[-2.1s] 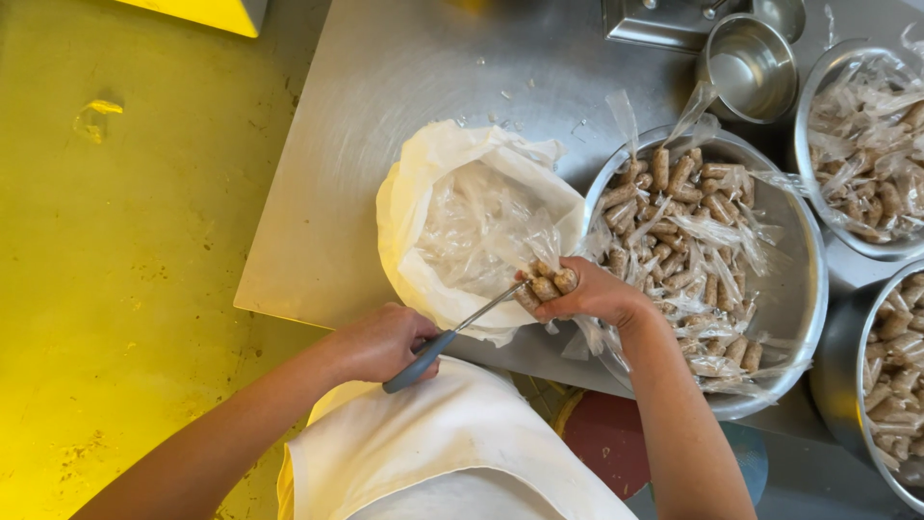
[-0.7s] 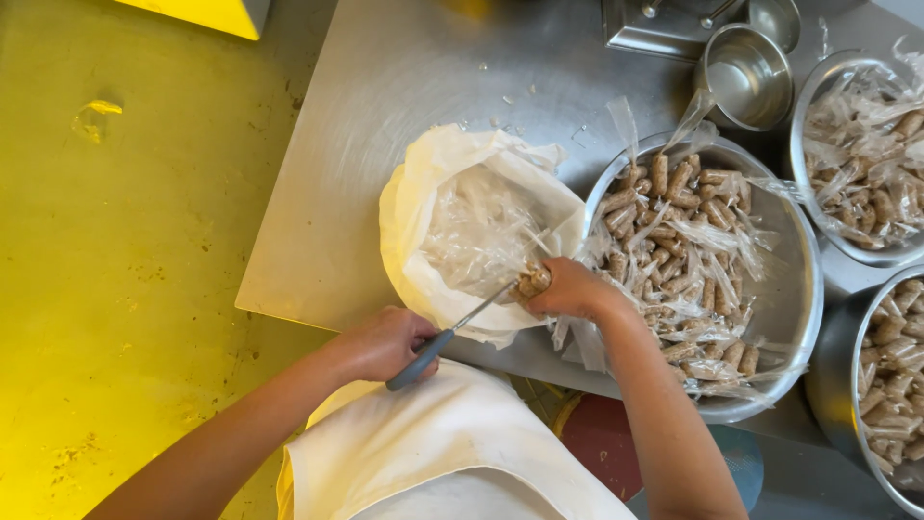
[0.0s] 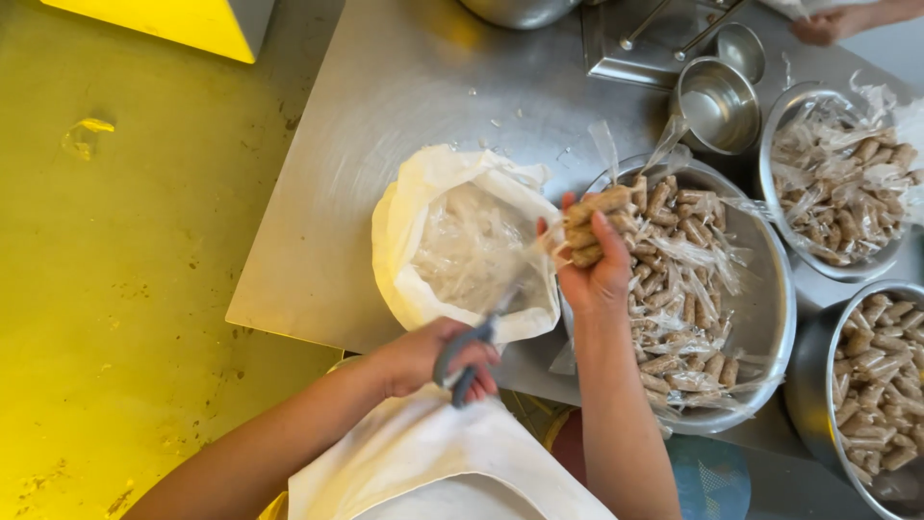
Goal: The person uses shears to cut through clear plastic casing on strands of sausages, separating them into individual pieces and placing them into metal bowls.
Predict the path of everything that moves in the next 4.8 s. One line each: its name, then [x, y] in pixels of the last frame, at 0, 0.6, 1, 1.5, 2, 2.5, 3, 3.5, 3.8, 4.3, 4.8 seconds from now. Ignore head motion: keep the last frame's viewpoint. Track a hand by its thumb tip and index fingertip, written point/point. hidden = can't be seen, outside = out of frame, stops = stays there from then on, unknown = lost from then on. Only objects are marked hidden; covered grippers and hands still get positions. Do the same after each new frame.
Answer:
gray-handled scissors: [484, 329] [512, 330] [509, 319] [504, 315] [490, 305] [474, 313] [456, 303] [490, 290] [505, 295] [521, 291] [515, 288]
bunch of sausages in clear casing: [592, 227] [591, 232] [579, 233] [572, 242] [554, 256] [553, 261] outside hidden hidden hidden hidden
bunch of sausages in clear casing: hidden hidden hidden hidden hidden hidden hidden hidden hidden [725, 222] [634, 184]
left hand: [498, 354]/[497, 369] [521, 359]/[520, 375] [518, 349]/[515, 362] [512, 342]/[510, 358] [500, 330]/[499, 346] [484, 332]/[484, 349] [463, 317]/[467, 333] [499, 304]/[502, 318] [514, 307]/[517, 322] [533, 304]/[534, 318] [528, 305]/[528, 318]
right hand: [597, 214]/[589, 195] [610, 219]/[598, 200] [596, 222]/[584, 207] [582, 229]/[576, 212] [561, 242]/[560, 227] [525, 256]/[549, 244] outside [698, 305]/[701, 297] [697, 320]/[701, 316] [706, 223]/[716, 219] [622, 199]/[641, 194]

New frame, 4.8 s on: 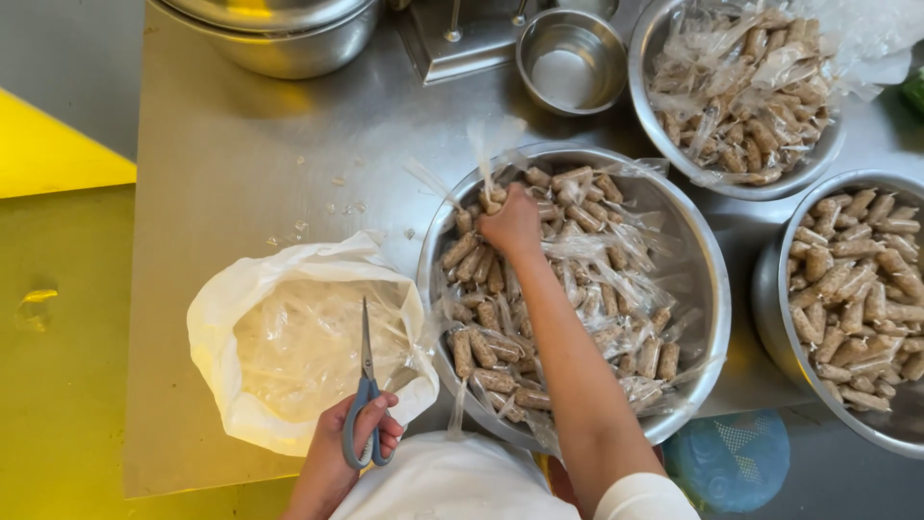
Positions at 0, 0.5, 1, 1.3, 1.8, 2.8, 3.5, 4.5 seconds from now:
gray-handled scissors: [367, 381] [355, 372] [365, 432] [334, 451] [311, 461] [291, 450] [278, 489] [306, 474]
bunch of sausages in clear casing: [492, 199] [542, 208] [456, 315] [405, 350] [379, 356] [359, 379] [376, 321] [387, 337]
left hand: [382, 398]/[395, 406] [373, 391]/[386, 399] [362, 477]/[357, 473] [335, 499]/[341, 476] [308, 505]/[315, 491] [291, 500]/[288, 497] outside [317, 513]/outside
right hand: [485, 221]/[506, 206] [540, 241]/[547, 206] [439, 351]/[440, 311] [396, 397]/[389, 348] [377, 402]/[366, 352] [372, 404]/[349, 367] [357, 314]/[367, 304] [377, 335]/[386, 303]

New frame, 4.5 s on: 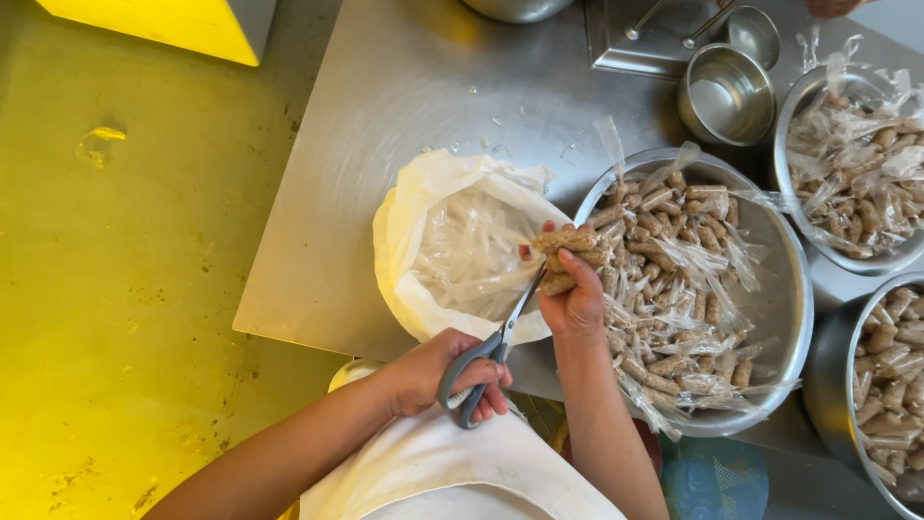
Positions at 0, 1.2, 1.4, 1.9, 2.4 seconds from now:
gray-handled scissors: [498, 339] [489, 340] [486, 340] [454, 317] [488, 309]
bunch of sausages in clear casing: [567, 257] [567, 274] [561, 278] outside hidden
left hand: [506, 372]/[505, 387] [494, 373]/[494, 385] [491, 365]/[491, 380] [465, 337]/[468, 352] [498, 325]/[501, 338]
right hand: [561, 252]/[577, 228] [574, 264]/[567, 248] [572, 267]/[563, 251] [919, 338]/[889, 326] [581, 211]/[626, 214]

